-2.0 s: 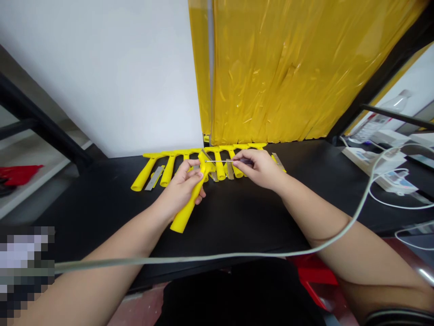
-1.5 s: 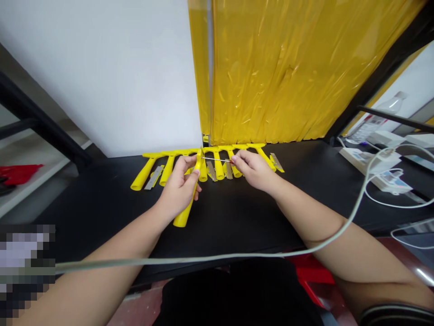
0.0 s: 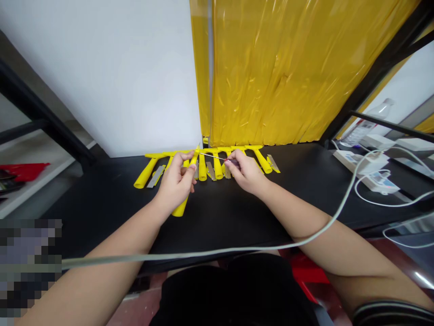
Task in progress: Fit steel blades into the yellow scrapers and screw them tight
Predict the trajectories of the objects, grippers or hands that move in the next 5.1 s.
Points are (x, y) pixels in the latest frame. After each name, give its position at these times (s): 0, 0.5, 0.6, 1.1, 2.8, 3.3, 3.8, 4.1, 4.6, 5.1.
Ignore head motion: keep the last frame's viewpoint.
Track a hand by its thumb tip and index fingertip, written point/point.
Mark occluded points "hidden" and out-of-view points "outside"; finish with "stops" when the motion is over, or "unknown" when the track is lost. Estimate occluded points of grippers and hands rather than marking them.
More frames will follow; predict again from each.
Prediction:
yellow scraper with fitted blade: (187, 184) (196, 181) (199, 180) (217, 194) (314, 143) (293, 162) (289, 164) (289, 163) (297, 154) (278, 153)
small screwdriver: (224, 159) (234, 171) (239, 171) (259, 200) hidden hidden (325, 155) (294, 161) (306, 153) (287, 154)
right hand: (224, 163)/(228, 166) (231, 167)/(242, 180) (239, 174)/(244, 179) (262, 195)/(264, 207) (306, 156)/(305, 138) (305, 172)/(289, 156) (311, 163)/(314, 165) (281, 168)/(293, 165) (290, 158)/(297, 158) (278, 158)/(282, 163)

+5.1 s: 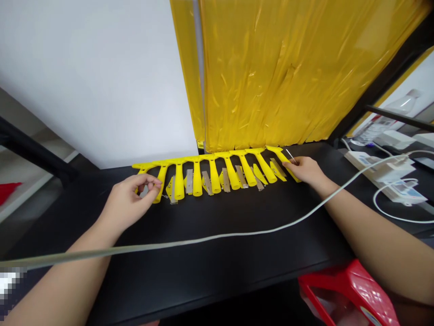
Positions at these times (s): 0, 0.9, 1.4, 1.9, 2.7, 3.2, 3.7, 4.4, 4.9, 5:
yellow scraper with fitted blade: (285, 162) (285, 164) (297, 202) stops
small screwdriver: (293, 158) (289, 159) (291, 151) (276, 160) (288, 157) (269, 200) (312, 167) (322, 180) stops
yellow scraper handle: (264, 166) (264, 166) (264, 166) (265, 165) (265, 152) (214, 203) (220, 218) stops
right hand: (283, 163)/(287, 169) (284, 161)/(285, 163) (287, 152)/(284, 153) (269, 160)/(268, 161) (267, 159)/(270, 156) (253, 186)/(251, 176) (310, 163)/(310, 163) (274, 173)/(267, 167) (274, 178)/(271, 178) (277, 181)/(274, 181)

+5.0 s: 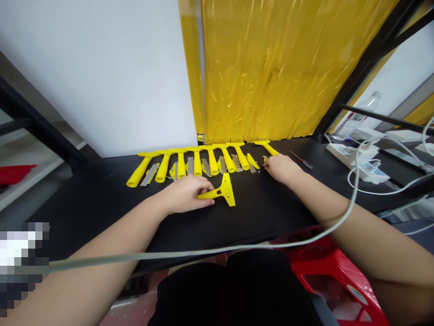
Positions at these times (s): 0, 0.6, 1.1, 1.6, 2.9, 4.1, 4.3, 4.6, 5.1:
yellow scraper handle: (214, 193) (199, 186) (189, 179) (190, 177) (189, 178) (189, 177) (194, 181) (204, 176) (205, 177)
steel blade: (265, 160) (251, 191) (217, 193) (221, 192) (218, 191) (227, 161) (230, 155) stops
yellow clamp plate: (265, 162) (253, 197) (228, 197) (230, 191) stops
left hand: (215, 202)/(211, 197) (213, 183)/(206, 183) (203, 164)/(203, 167) (198, 165)/(204, 170) (198, 165)/(204, 170) (197, 165)/(193, 158) (206, 172)/(206, 164) (209, 180)/(214, 171) (208, 180)/(214, 172)
right hand: (267, 167)/(265, 168) (262, 209)/(254, 212) (230, 204)/(224, 206) (263, 151)/(257, 148) (236, 201)/(228, 194) (239, 168)/(237, 167) (234, 161)/(236, 162) (230, 162)/(234, 159) (230, 164)/(230, 160)

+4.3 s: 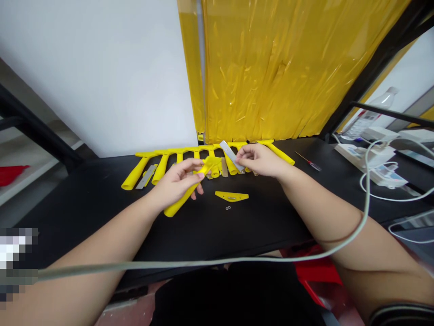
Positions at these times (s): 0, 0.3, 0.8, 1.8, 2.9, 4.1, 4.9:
yellow scraper handle: (192, 185) (204, 180) (204, 181) (211, 184) (210, 181) stops
steel blade: (232, 157) (229, 155) (230, 157) (229, 177) (226, 177) (222, 177) (221, 178)
yellow clamp plate: (232, 197) (232, 197) (232, 197) (232, 197) (232, 197) (232, 197) (234, 186)
left hand: (205, 175)/(205, 166) (209, 184)/(214, 173) (208, 184)/(214, 175) (210, 190)/(223, 180) (208, 188)/(224, 182) (205, 187)/(220, 180) (205, 187)/(220, 180)
right hand: (235, 163)/(238, 163) (231, 165)/(236, 161) (232, 166)/(231, 162) (222, 170)/(226, 160) (221, 181)/(224, 177) (241, 206)/(237, 195) (244, 192)/(240, 188)

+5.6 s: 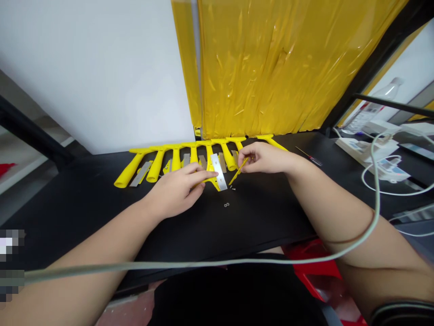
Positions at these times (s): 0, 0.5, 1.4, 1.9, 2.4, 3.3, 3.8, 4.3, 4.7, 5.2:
steel blade: (219, 172) (220, 174) (222, 181) (223, 175) (225, 177) (228, 178) (227, 177) (226, 176) (220, 172) (220, 171)
yellow clamp plate: (239, 171) (240, 153) (224, 172) (222, 174) (223, 176) (222, 179) (222, 178) (220, 176) (215, 173) (215, 174)
left hand: (202, 183)/(217, 175) (202, 185)/(218, 178) (204, 185)/(216, 179) (205, 186)/(215, 176) (205, 187)/(217, 176) (206, 189)/(218, 184) (206, 187)/(221, 181) (206, 187)/(219, 182) (202, 182)/(213, 178) (202, 183)/(213, 180)
right hand: (243, 172)/(241, 169) (230, 154)/(232, 153) (219, 173)/(224, 165) (216, 176)/(224, 168) (222, 176)/(224, 170) (219, 182)/(222, 174) (218, 177)/(223, 173) (226, 173)/(231, 176) (234, 204)/(226, 201) (227, 206)/(224, 213)

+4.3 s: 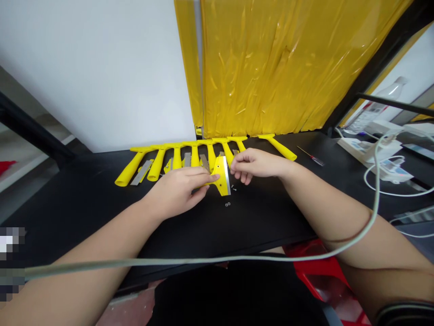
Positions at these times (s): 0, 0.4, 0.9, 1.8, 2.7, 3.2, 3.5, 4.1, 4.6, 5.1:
steel blade: (227, 176) (221, 171) (221, 171) (227, 183) (227, 176) (221, 173) (222, 174) (217, 166) (221, 168) (222, 165)
yellow clamp plate: (221, 176) (216, 172) (216, 173) (221, 183) (222, 177) (216, 173) (217, 175) (212, 169) (217, 172) (217, 167)
small metal nut: (227, 205) (227, 205) (223, 205) (224, 173) hidden hidden hidden hidden hidden hidden
small metal nut: (229, 203) (229, 203) (229, 203) (229, 203) (229, 203) (233, 199) (225, 197) (224, 196) (219, 178) (219, 175)
left hand: (207, 187)/(220, 181) (203, 181)/(214, 177) (203, 182)/(214, 179) (207, 189)/(219, 186) (207, 186)/(219, 183) (202, 182)/(214, 177) (202, 184)/(215, 179) (202, 181)/(210, 174) (205, 181)/(218, 175) (204, 179)/(216, 175)
right hand: (227, 173)/(232, 175) (235, 203)/(227, 200) (228, 205)/(225, 212) (227, 174)/(225, 175) (228, 170)/(231, 164) (238, 198)/(235, 203) (239, 194)/(236, 200) (228, 195)/(227, 200) (219, 181)/(224, 172) (227, 176)/(229, 172)

